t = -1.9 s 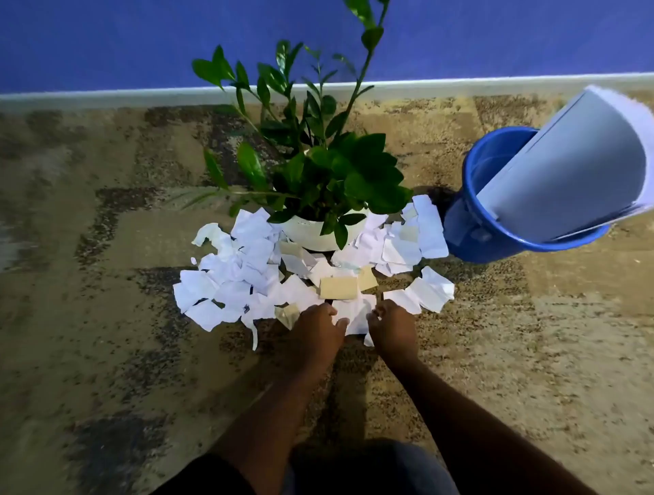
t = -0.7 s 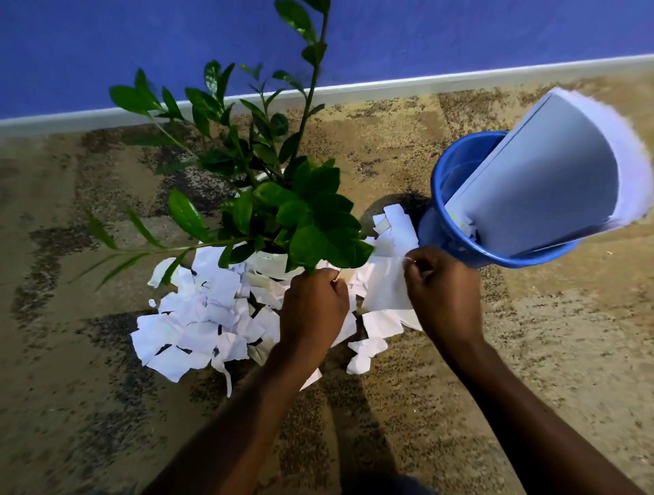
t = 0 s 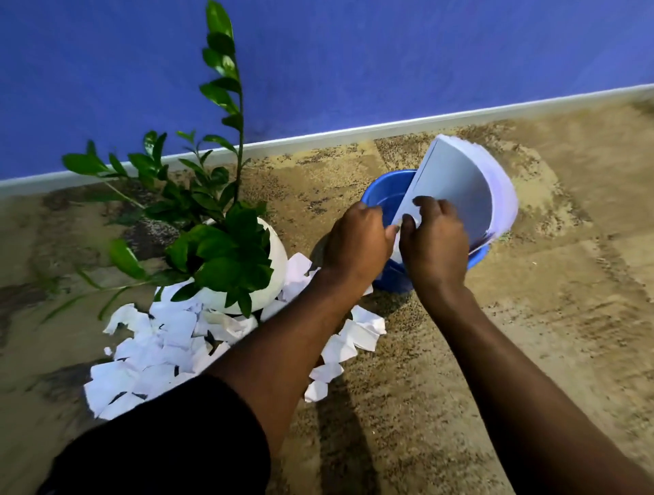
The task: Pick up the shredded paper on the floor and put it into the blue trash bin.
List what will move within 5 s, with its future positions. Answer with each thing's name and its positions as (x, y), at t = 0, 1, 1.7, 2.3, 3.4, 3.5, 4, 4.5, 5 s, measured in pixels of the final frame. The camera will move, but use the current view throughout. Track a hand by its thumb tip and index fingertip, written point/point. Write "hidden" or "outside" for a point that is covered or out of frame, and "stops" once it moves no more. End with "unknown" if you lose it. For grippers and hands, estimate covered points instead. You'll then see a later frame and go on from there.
white paper scrap bunch: (368, 322) (350, 324) (366, 282) (422, 192) hidden hidden hidden hidden hidden
white paper scrap bunch: (340, 347) (338, 350) (351, 310) (400, 221) hidden hidden hidden hidden hidden
white paper scrap: (327, 373) (327, 373) (327, 373) (327, 373) (320, 373) (319, 372) (329, 312) (417, 205) hidden
white paper scrap bunch: hidden hidden hidden hidden (294, 347) (294, 347) (281, 317) (368, 211) hidden
left hand: (394, 221)/(378, 215) (337, 347)/(326, 325) (345, 307)/(335, 308) (407, 210)/(394, 204) (303, 372)/(291, 340) (298, 369)/(291, 341) (293, 334)/(291, 328) (349, 227)/(351, 228) (363, 252)/(354, 232)
right hand: (412, 215)/(416, 201) (362, 327)/(362, 318) (374, 288)/(372, 282) (434, 195)/(425, 211) (334, 382)/(328, 363) (332, 377)/(331, 366) (343, 323)/(337, 319) (423, 217)/(421, 209) (385, 252)/(386, 233)

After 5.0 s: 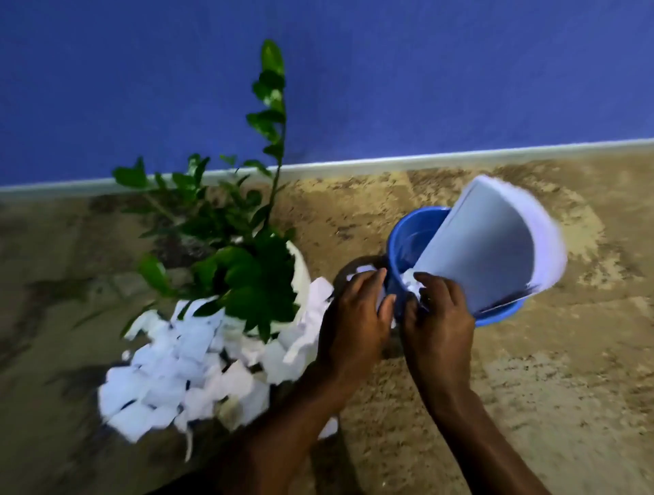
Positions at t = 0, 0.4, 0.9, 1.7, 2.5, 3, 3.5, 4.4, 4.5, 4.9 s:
small white paper scrap: (328, 428) (328, 428) (318, 433) (318, 429) (367, 302) hidden hidden hidden hidden hidden
white paper scrap: hidden hidden (271, 435) (275, 437) (351, 301) hidden hidden hidden hidden hidden
white paper scrap: hidden (304, 392) (304, 392) (304, 392) (304, 392) (304, 392) (304, 392) (307, 379) (311, 364) (408, 265)
white paper scrap bunch: hidden (275, 365) (275, 365) (275, 365) (275, 365) (275, 365) (275, 365) (282, 359) (290, 359) (387, 251)
left hand: (389, 293)/(380, 270) (288, 420)/(277, 385) (269, 428)/(265, 393) (280, 436)/(271, 406) (355, 303)/(347, 301) (410, 285)/(401, 245) (284, 384)/(274, 358) (276, 361)/(275, 350) (280, 353)/(278, 345) (369, 263)/(365, 270)
right hand: (412, 295)/(414, 275) (327, 432)/(331, 408) (318, 434)/(322, 414) (320, 430)/(322, 419) (368, 303)/(368, 307) (435, 276)/(447, 256) (316, 396)/(323, 381) (315, 375)/(315, 376) (319, 360)/(318, 362) (417, 264)/(413, 263)

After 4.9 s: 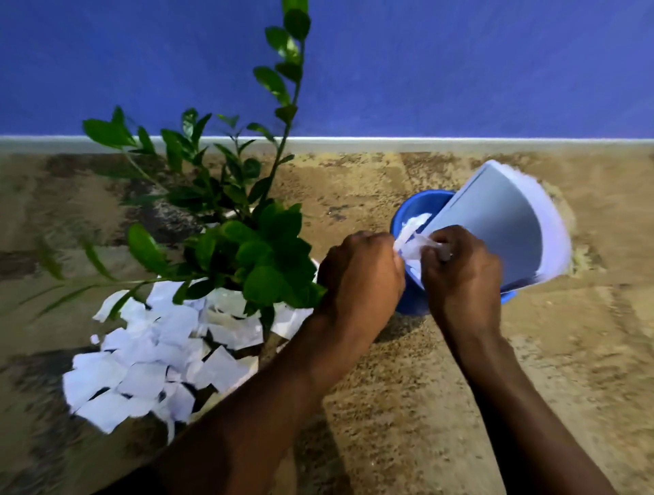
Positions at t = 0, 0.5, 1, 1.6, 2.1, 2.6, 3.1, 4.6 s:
white paper scrap bunch: hidden hidden (334, 324) (331, 329) (328, 333) (380, 245) hidden hidden
tan and white paper scraps: hidden hidden (306, 337) hidden hidden (355, 247) (448, 245) hidden
left hand: (390, 242)/(383, 250) (375, 284)/(375, 270) (307, 344)/(295, 314) (310, 347)/(312, 336) (305, 334)/(307, 329) (364, 263)/(368, 260) (444, 209)/(434, 214) (258, 371)/(244, 349)
right hand: (436, 246)/(430, 244) (405, 283)/(405, 272) (338, 330)/(346, 315) (325, 322)/(332, 303) (332, 312)/(335, 315) (386, 255)/(382, 256) (467, 229)/(484, 218) (283, 343)/(295, 330)

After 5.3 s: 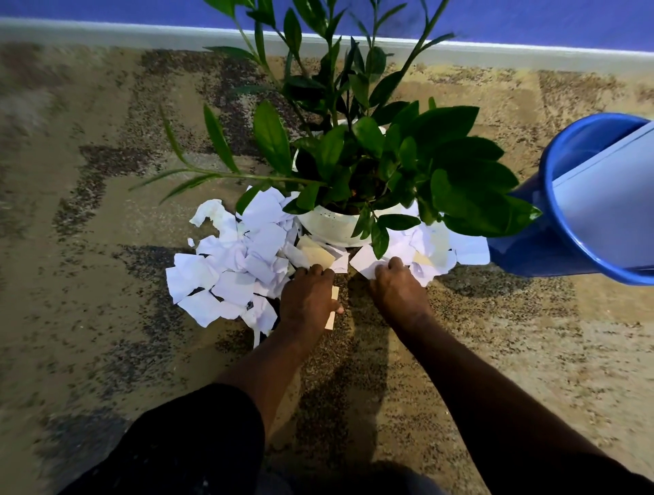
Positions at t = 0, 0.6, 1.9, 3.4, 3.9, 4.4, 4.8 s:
tan paper scrap: (332, 308) (331, 311) (481, 257) hidden hidden hidden hidden
white paper scrap: (366, 262) (366, 262) (534, 197) hidden hidden hidden hidden
white paper scrap bunch: hidden hidden hidden (405, 242) (406, 237) (406, 241) (419, 234)
cream paper scrap: hidden hidden hidden (445, 240) (439, 228) (442, 234) (469, 234)
left hand: (343, 302)/(328, 277) (342, 298)/(325, 272) (502, 226)/(472, 233) (402, 243)/(380, 253) (406, 249)/(389, 256) (411, 256)/(392, 267) (433, 232)/(414, 256)
right hand: (376, 283)/(380, 274) (373, 282)/(375, 273) (558, 226)/(566, 237) (433, 266)/(446, 253) (422, 245)/(430, 231) (428, 246)/(430, 252) (483, 240)/(479, 245)

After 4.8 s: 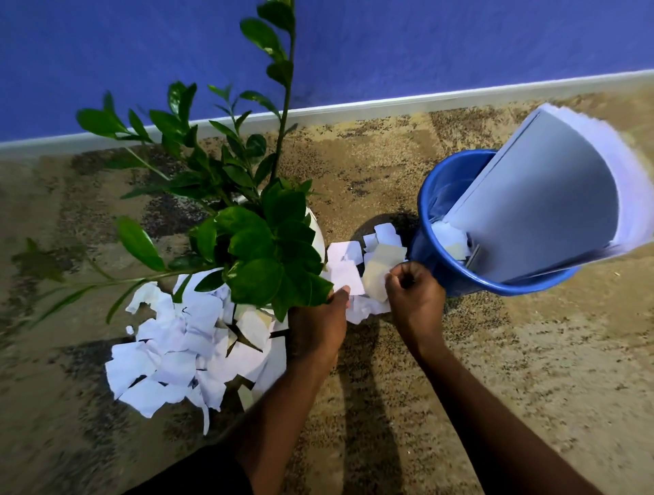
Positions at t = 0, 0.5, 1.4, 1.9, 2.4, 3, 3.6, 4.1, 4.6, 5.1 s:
white paper scrap bunch: (345, 278) (464, 180) (444, 240) hidden hidden hidden hidden hidden hidden hidden
cream paper scrap: (381, 272) (505, 168) (459, 230) stops
white paper scrap bunch: (388, 237) (388, 237) (388, 237) (388, 237) (385, 252) (398, 244) (528, 189) (568, 193) (575, 189) hidden
white paper scrap bunch: hidden hidden (353, 280) (350, 278) (347, 277) (368, 252) (446, 180) (474, 180) (490, 173) hidden
left hand: (348, 277)/(343, 300) (462, 207)/(446, 239) (355, 294)/(349, 261) unknown
right hand: (393, 275)/(389, 282) (506, 208)/(502, 206) (390, 304)/(390, 280) unknown

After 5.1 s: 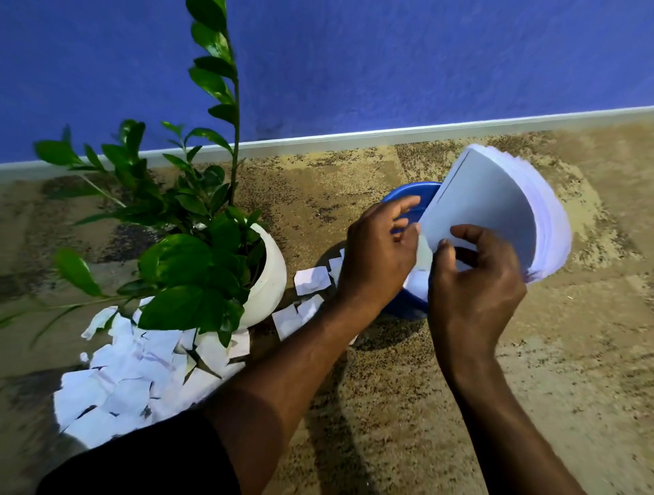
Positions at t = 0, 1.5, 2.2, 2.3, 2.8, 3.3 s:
white paper scrap bunch: (311, 307) (317, 326) (409, 247) (454, 230) (474, 217) hidden
white paper scrap: (286, 322) (296, 324) (366, 254) (387, 240) (449, 241) hidden
left hand: (413, 221)/(413, 194) (312, 339)/(317, 325) (334, 254)/(351, 232) (353, 242)/(371, 218) (419, 246)/(445, 214) (432, 248)/(429, 210)
right hand: (451, 243)/(455, 229) (320, 313)/(314, 316) (426, 249)/(421, 240) (475, 230)/(465, 224) (494, 216)/(478, 208) (466, 233)/(471, 216)

